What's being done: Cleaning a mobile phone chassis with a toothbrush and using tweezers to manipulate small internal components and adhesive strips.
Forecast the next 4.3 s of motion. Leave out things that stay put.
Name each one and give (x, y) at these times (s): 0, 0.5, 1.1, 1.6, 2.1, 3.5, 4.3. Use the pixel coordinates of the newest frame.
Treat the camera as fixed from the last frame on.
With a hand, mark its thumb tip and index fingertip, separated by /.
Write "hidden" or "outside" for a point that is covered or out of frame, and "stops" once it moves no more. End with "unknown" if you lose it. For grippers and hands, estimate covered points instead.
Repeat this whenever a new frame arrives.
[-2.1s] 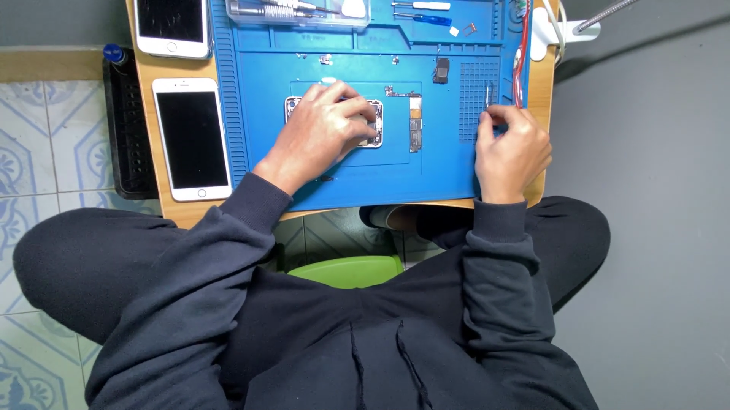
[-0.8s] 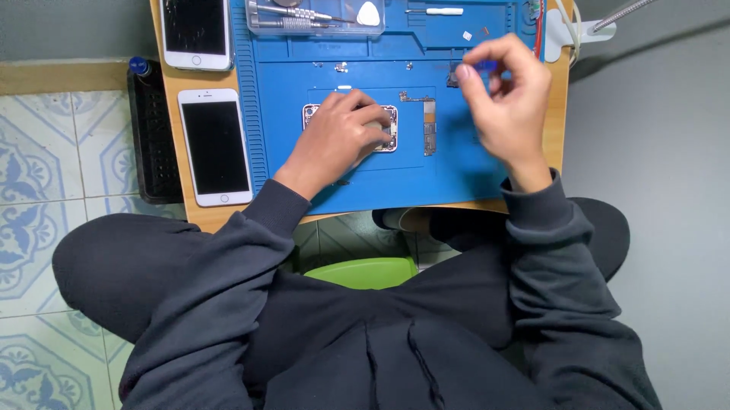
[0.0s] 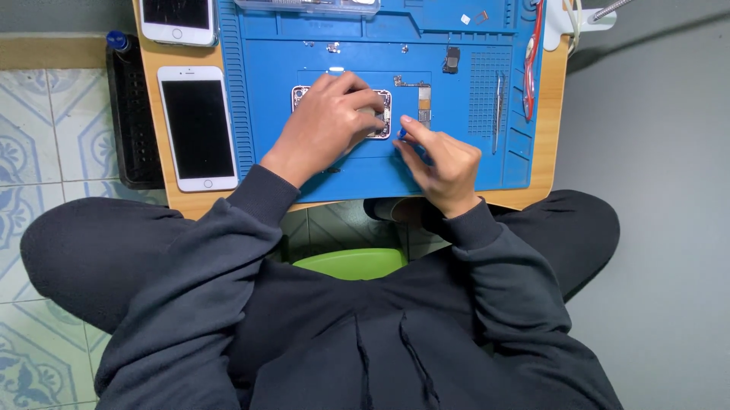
right hand: (400, 140)/(405, 117) (397, 140)/(419, 111) (391, 133)/(413, 109) (391, 132)/(412, 108) (387, 135)/(405, 117) (385, 127)/(386, 123) (385, 127)/(391, 122)

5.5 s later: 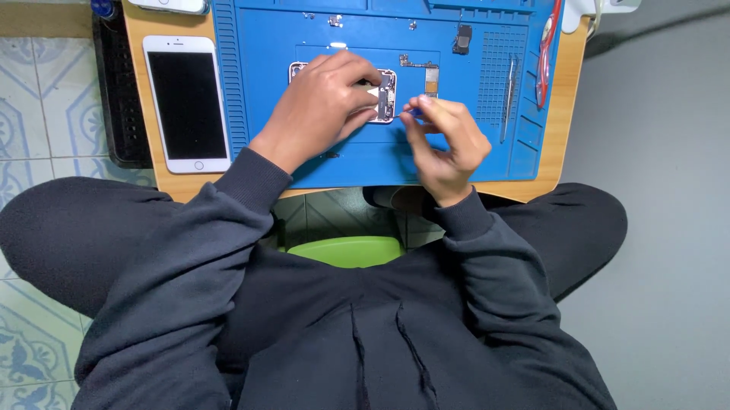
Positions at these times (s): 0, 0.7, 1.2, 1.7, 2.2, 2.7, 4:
blue-handled screwdriver: (413, 110) (458, 95) (477, 3) outside stops
metal tweezers: (508, 96) (508, 96) (508, 96) (508, 96) (508, 96) (508, 96) (466, 96)
left hand: (370, 102)/(370, 102) (368, 106)/(378, 98) (371, 110)/(377, 106) (369, 119)/(376, 93) (366, 117)/(372, 100) (378, 120)/(384, 99) (299, 83)/(306, 79)
right hand: (403, 116)/(419, 97) (437, 94)/(460, 84) (475, 15)/(479, 1) outside outside (511, 30)/(512, 37) (446, 85)/(469, 77)

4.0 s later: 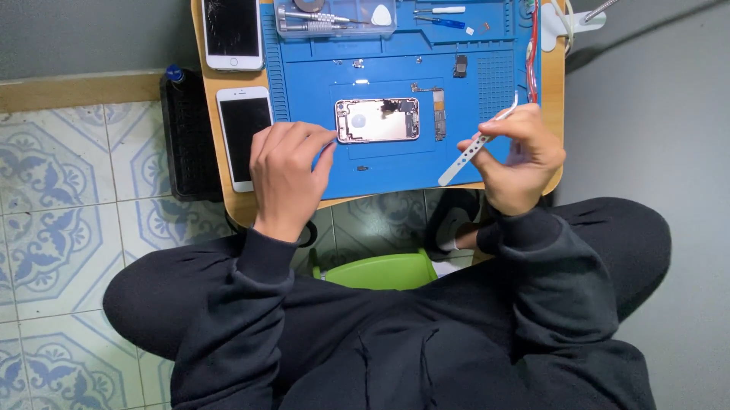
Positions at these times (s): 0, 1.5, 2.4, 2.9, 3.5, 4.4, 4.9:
blue-handled screwdriver: (445, 23) (445, 23) (445, 23) (445, 23) (445, 23) (445, 23) (447, 41)
metal tweezers: (477, 145) (392, 168) (520, 116) (517, 107) (504, 102) hidden hidden
left hand: (330, 139)/(336, 136) (345, 151)/(345, 140) (385, 143)/(388, 146) (399, 153)/(400, 149) (390, 146)/(394, 144) (368, 140)/(369, 134) (374, 149)/(371, 140)
right hand: (458, 133)/(479, 126) (378, 159)/(373, 160) (505, 104)/(505, 91) (505, 97)/(509, 82) (493, 102)/(496, 84) (458, 43)/(460, 38) (457, 45)/(459, 41)

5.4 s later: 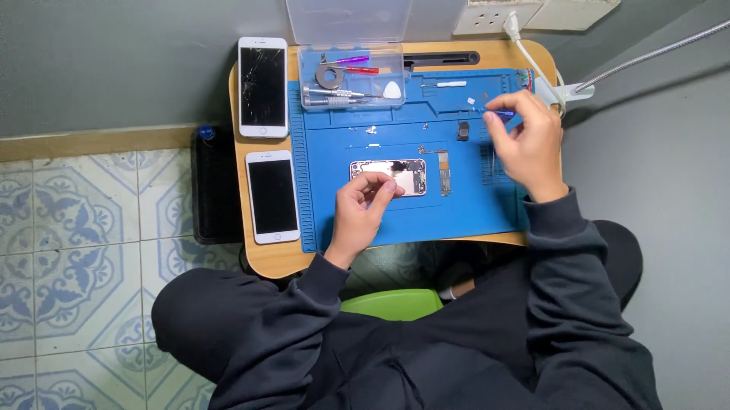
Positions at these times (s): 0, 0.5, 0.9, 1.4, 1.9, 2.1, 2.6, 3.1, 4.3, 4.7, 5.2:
blue-handled screwdriver: (495, 113) (471, 169) (457, 179) (454, 180) (454, 180) (457, 178) (462, 180) (433, 192) (429, 193) stops
left hand: (395, 183)/(395, 185) (414, 192)/(412, 187) (417, 195)/(413, 187) (416, 197)/(415, 189) (419, 195)/(415, 183) (419, 196)/(415, 186) (403, 198)/(409, 182) (396, 197)/(405, 187) stops
right hand: (484, 114)/(489, 111) (474, 165)/(466, 167) (460, 176)/(450, 179) (451, 178)/(443, 182) (452, 179)/(442, 181) (456, 176)/(446, 180) (457, 178)/(451, 182) (422, 193)/(422, 195) (419, 193)/(418, 192) (418, 192)/(418, 191) (414, 191)/(410, 182)

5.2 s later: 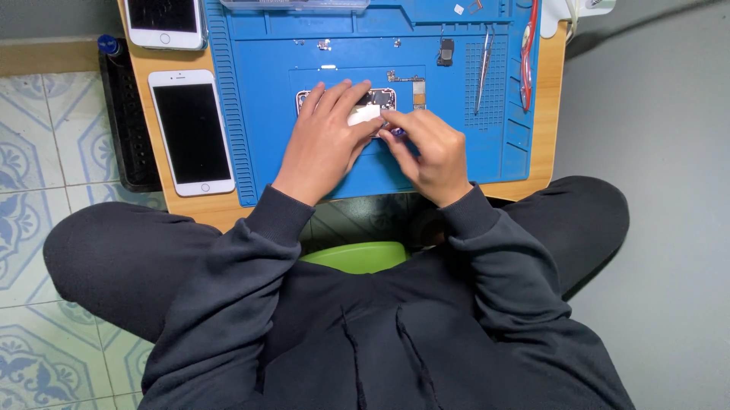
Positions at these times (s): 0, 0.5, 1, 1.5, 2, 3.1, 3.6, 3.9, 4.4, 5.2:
blue-handled screwdriver: (397, 132) hidden hidden hidden hidden hidden hidden hidden (435, 107) (475, 1)
right hand: (385, 129)/(381, 117) (389, 125)/(378, 117) (390, 126)/(386, 123) (396, 137)/(387, 115) (389, 127)/(388, 116) (381, 135)/(383, 128) (381, 129)/(397, 135) (381, 129)/(394, 134) (426, 101)/(447, 85) (481, 8)/outside

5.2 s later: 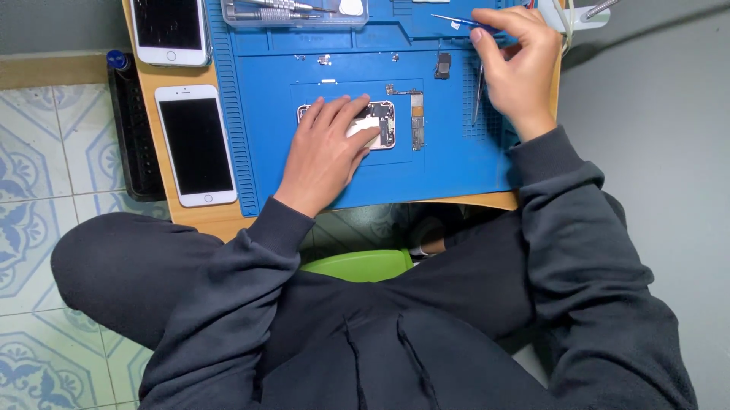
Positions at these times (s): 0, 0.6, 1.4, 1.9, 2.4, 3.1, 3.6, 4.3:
blue-handled screwdriver: (470, 23) (427, 8) (426, 18) stops
metal tweezers: (478, 91) (478, 91) (478, 91) (486, 78) (409, 122) (391, 125) stops
left hand: (364, 146)/(372, 127) (362, 147)/(371, 105) (378, 145)/(373, 107) (379, 147)/(378, 107) (382, 151)/(382, 113) (379, 152)/(379, 120) (376, 153)/(377, 120) (371, 152)/(375, 110)
right hand: (476, 28)/(473, 12) (434, 8)/(431, 3) (474, 70)/(490, 75) (489, 78)/(493, 85) (417, 118)/(415, 119) (406, 115)/(407, 119) (406, 114)/(405, 119) (411, 121)/(408, 117)

